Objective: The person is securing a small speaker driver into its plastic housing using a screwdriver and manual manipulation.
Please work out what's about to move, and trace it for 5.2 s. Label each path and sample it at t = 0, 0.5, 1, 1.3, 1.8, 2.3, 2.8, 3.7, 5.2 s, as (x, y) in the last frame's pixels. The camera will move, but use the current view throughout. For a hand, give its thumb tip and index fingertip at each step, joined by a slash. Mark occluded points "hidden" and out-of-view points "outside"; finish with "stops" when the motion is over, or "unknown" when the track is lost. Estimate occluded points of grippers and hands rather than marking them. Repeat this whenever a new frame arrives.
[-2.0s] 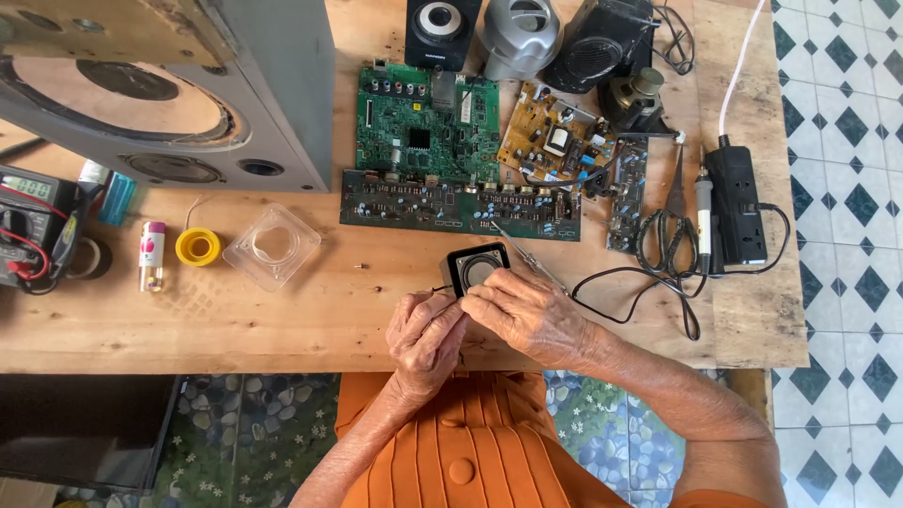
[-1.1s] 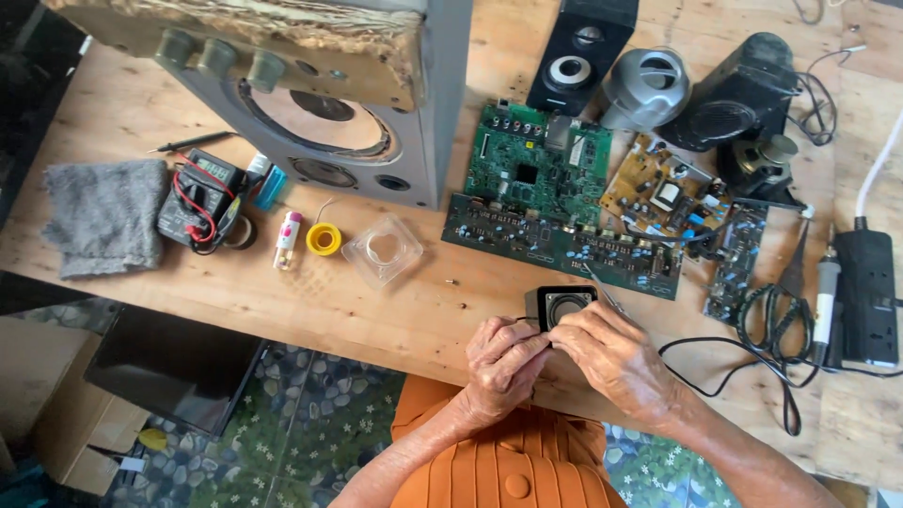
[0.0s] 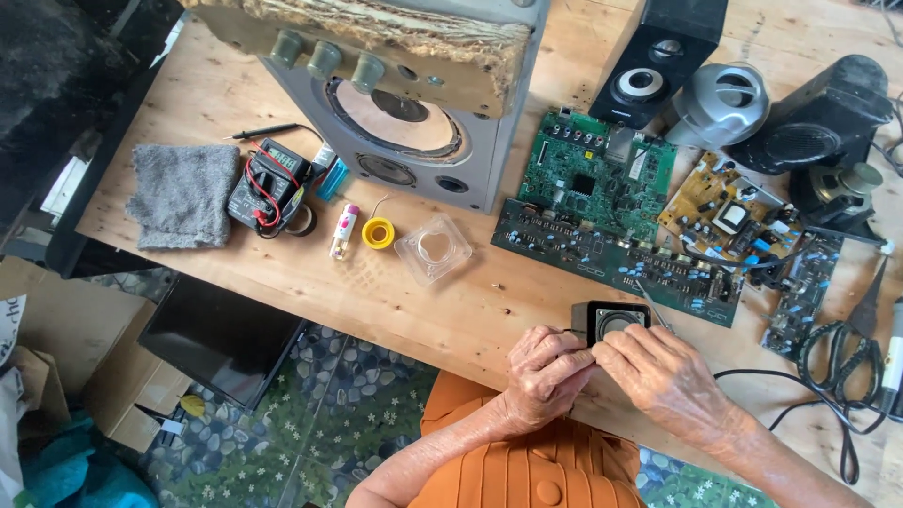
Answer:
small black cube speaker: (612, 325) (611, 323) (613, 325) (614, 323) (614, 322) (615, 321) (618, 319) (617, 347) (617, 327)
small metal screw: (498, 286) (498, 286) (498, 286) (498, 286) (498, 286) (498, 286) (498, 286) hidden (652, 350)
left hand: (593, 357)/(593, 355) (591, 357)/(593, 351) (589, 357)/(595, 352) (592, 358)/(599, 350) (595, 356)/(597, 350) (598, 357)/(597, 358) (595, 355)/(597, 355) (580, 388)/(585, 385) (616, 358)/(601, 290)
right hand: (614, 344)/(603, 349) (619, 342)/(610, 351) (619, 347)/(616, 357) (615, 344)/(612, 351) (614, 345)/(609, 346) (606, 347)/(621, 355) (601, 352)/(615, 355) (493, 283)/(497, 276) (652, 348)/(652, 346)

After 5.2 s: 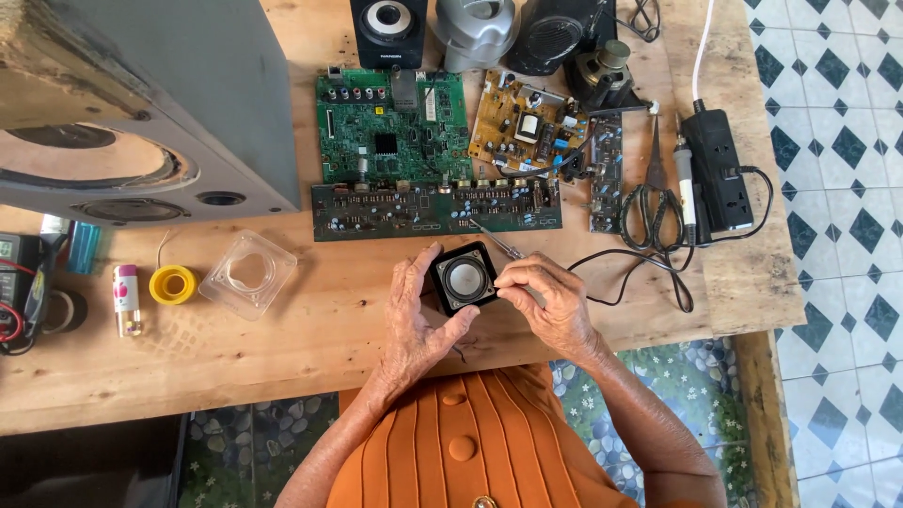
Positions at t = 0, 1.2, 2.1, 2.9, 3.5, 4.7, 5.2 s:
left hand: (474, 307)/(436, 249) (468, 310)/(461, 254) stops
right hand: (497, 285)/(496, 283) (502, 301)/(505, 300) (507, 306)/(510, 305) (491, 297)/(491, 297) (491, 293)/(484, 300) (487, 300)/(483, 299) (483, 298)/(491, 299)

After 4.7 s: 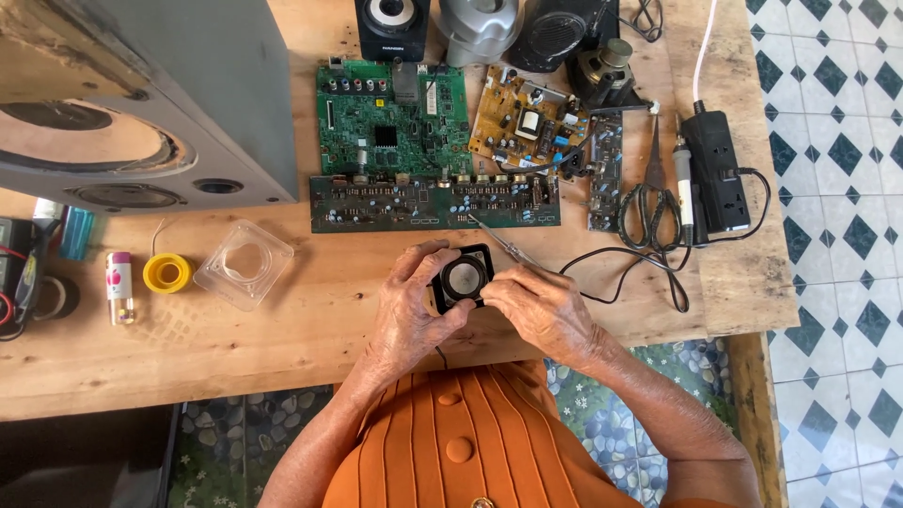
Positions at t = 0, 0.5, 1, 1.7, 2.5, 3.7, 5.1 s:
right hand: (486, 295)/(482, 294) (482, 292)/(490, 294) (475, 293)/(488, 295) (486, 292)/(495, 293) (484, 295)/(487, 296) (484, 293)/(480, 294) (491, 309)/(503, 283)

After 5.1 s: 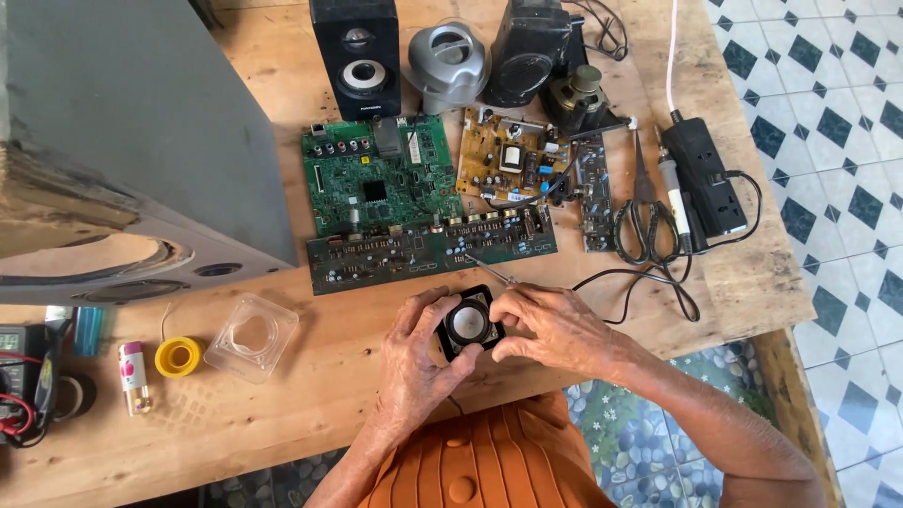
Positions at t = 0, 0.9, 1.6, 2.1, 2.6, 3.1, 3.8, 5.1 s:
right hand: (495, 351)/(503, 324) (497, 342)/(500, 326) (485, 338)/(494, 336) (481, 340)/(499, 342) (491, 339)/(493, 338) (491, 338)/(499, 340) stops

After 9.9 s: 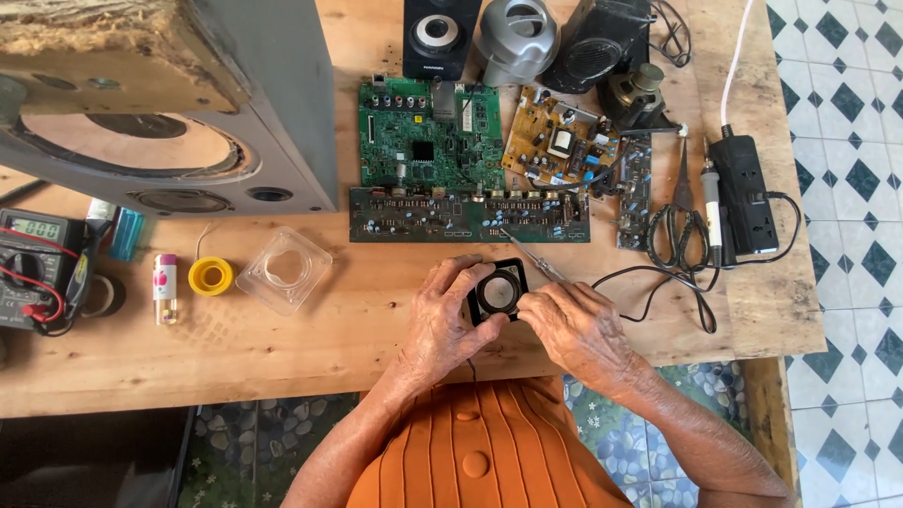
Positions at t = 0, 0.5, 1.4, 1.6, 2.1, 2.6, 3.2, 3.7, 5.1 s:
small black cube speaker: (497, 292) (499, 293) (493, 293) (481, 271) (467, 258) (480, 278) (480, 289) stops
slim clear-handled screwdriver: (542, 264) (542, 264) (542, 264) (542, 264) (535, 262) (539, 258) (508, 235) (504, 234) hidden
left hand: (507, 314)/(494, 268) (506, 316)/(493, 268) (490, 336)/(474, 263) (486, 311)/(461, 238) (478, 293)/(447, 223) (491, 318)/(460, 249) (496, 325)/(464, 257) (492, 328)/(465, 255) (482, 333)/(457, 256)
right hand: (520, 308)/(529, 309) (531, 312)/(538, 289) (583, 290)/(595, 277) (563, 286)/(574, 271) (546, 281)/(555, 270) (527, 261)/(529, 248) (482, 257)/(495, 259) stops

